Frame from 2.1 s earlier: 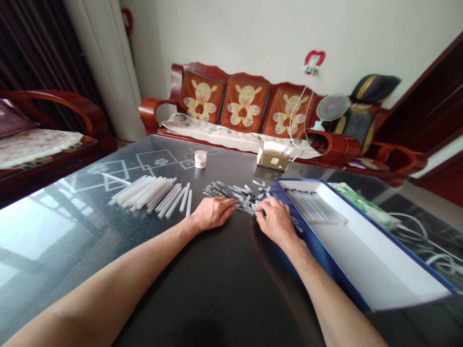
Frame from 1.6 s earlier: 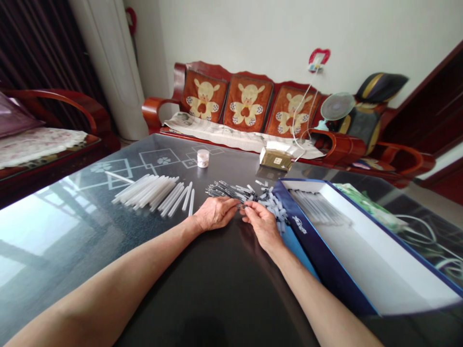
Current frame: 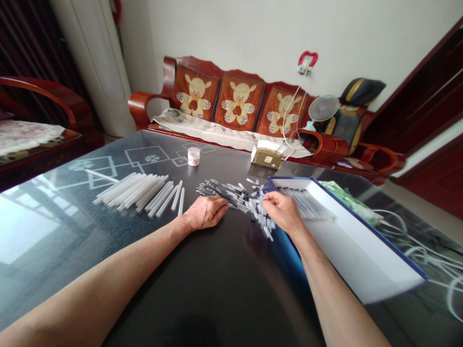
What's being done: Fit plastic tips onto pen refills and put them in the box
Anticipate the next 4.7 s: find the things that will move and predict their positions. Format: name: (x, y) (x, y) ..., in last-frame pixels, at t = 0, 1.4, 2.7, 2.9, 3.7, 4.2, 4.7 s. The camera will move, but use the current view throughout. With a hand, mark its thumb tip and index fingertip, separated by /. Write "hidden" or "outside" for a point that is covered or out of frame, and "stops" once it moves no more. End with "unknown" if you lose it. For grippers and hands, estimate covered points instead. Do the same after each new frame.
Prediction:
translucent white pen barrel: (227, 204) (231, 203) (232, 208) stops
right hand: (266, 203)/(263, 202) (239, 202)/(241, 202) (240, 208)/(237, 212) (240, 207)/(239, 216) stops

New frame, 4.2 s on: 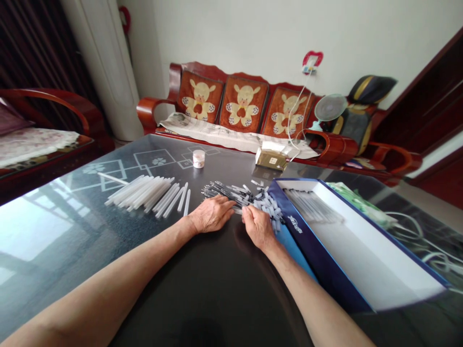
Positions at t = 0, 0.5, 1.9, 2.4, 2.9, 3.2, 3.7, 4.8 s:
translucent white pen barrel: (238, 210) (237, 211) (317, 200) hidden hidden hidden hidden hidden
translucent white pen barrel: (187, 201) (187, 201) (187, 201) (184, 213) (203, 221) (217, 221) (193, 204) (189, 201)
left hand: (234, 210)/(236, 206) (234, 211)/(232, 216) (217, 195)/(218, 194) (181, 203)/(191, 206) (204, 217)/(204, 220) (216, 218)/(219, 220) (221, 205)/(226, 202) (224, 203)/(225, 199)
right hand: (245, 206)/(245, 219) (244, 206)/(244, 220) (322, 204)/(321, 208) (247, 209)/(242, 208) (233, 209)/(231, 211) (232, 209)/(231, 210) (244, 200)/(241, 197) (239, 201)/(231, 198)

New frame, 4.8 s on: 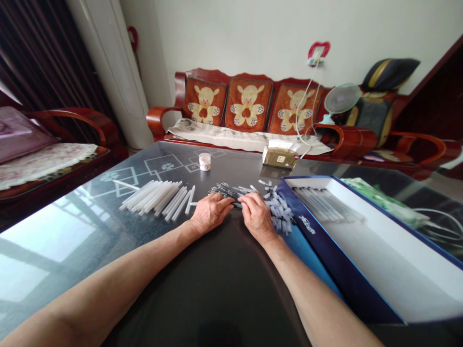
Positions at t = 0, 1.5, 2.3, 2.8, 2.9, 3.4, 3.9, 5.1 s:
translucent white pen barrel: (196, 203) (195, 212) (196, 212) (196, 213) (195, 213) (200, 207) stops
left hand: (231, 205)/(232, 200) (226, 207)/(235, 201) (226, 208)/(235, 202) (227, 209)/(235, 203) (227, 208)/(236, 202) (231, 209)/(236, 204) (232, 211)/(236, 207) (233, 212)/(235, 212)
right hand: (246, 203)/(238, 199) (269, 191)/(262, 187) (268, 201)/(263, 200) (265, 212)/(262, 216) (266, 211)/(262, 213) (245, 207)/(241, 202) (239, 211)/(239, 208) (240, 208)/(238, 210)

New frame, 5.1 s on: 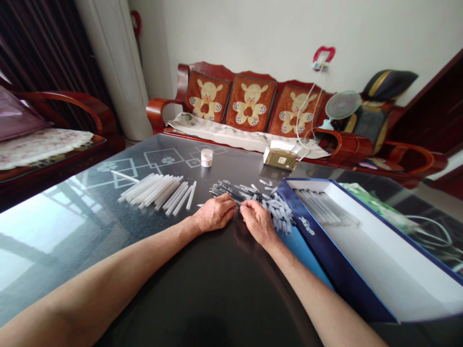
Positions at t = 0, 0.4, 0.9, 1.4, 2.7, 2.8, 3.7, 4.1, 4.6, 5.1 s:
translucent white pen barrel: (202, 205) (202, 204) (203, 203) (239, 203) (244, 208) (244, 208) (240, 203) (240, 204) stops
right hand: (243, 206)/(240, 208) (243, 204)/(240, 210) (242, 205)/(239, 209) (247, 202)/(246, 204) (274, 202)/(266, 194) (272, 204)/(265, 198) (255, 203)/(248, 199) (250, 206)/(242, 201) (248, 207)/(243, 207) (246, 209)/(242, 208)

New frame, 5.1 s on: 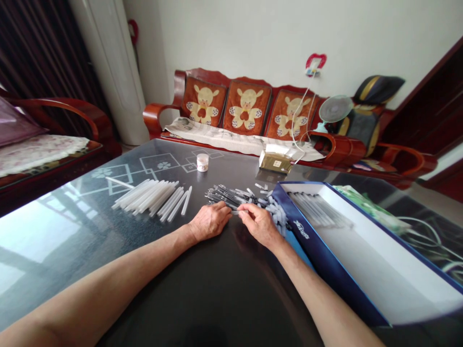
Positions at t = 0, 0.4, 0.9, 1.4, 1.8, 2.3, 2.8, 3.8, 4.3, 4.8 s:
translucent white pen barrel: (234, 212) (238, 209) (331, 204) hidden hidden hidden hidden hidden hidden hidden
translucent white pen barrel: (187, 200) (187, 200) (187, 200) (187, 200) (187, 200) (201, 219) (229, 219) (188, 214) (181, 211) (178, 212)
left hand: (231, 215)/(227, 217) (231, 212)/(234, 195) (227, 210)/(233, 207) (225, 212)/(227, 212) (199, 210)/(201, 210) (197, 208)/(208, 205) (218, 218)/(220, 217) (223, 214)/(219, 215) (217, 206)/(218, 203) (213, 202)/(214, 201)
right hand: (240, 213)/(236, 213) (247, 210)/(244, 210) (333, 203)/(340, 213) (301, 193)/(302, 199) (239, 226)/(232, 224) (242, 224)/(234, 222) (244, 216)/(241, 212) (242, 209)/(241, 211) (254, 205)/(246, 200) (255, 206)/(247, 202)

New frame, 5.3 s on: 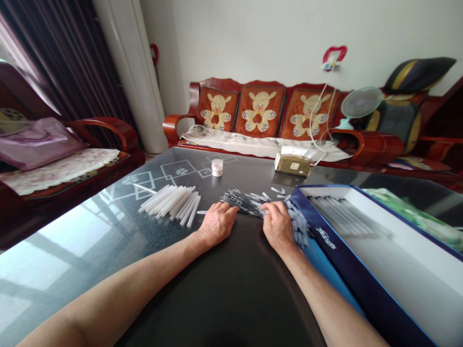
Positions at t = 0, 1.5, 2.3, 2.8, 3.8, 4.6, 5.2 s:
translucent white pen barrel: (203, 212) (217, 226) (215, 226) (215, 225) (218, 213) (219, 213) (239, 206)
left hand: (234, 213)/(237, 210) (255, 225)/(256, 221) (248, 219)/(252, 217) (248, 219)/(250, 219) (251, 216)/(253, 215) (251, 216)/(253, 217) (253, 215)/(250, 222)
right hand: (268, 212)/(260, 209) (275, 227)/(271, 230) (257, 217)/(254, 213) (256, 217)/(253, 214) (257, 209)/(256, 221) (257, 212)/(255, 221) (259, 209)/(255, 216)

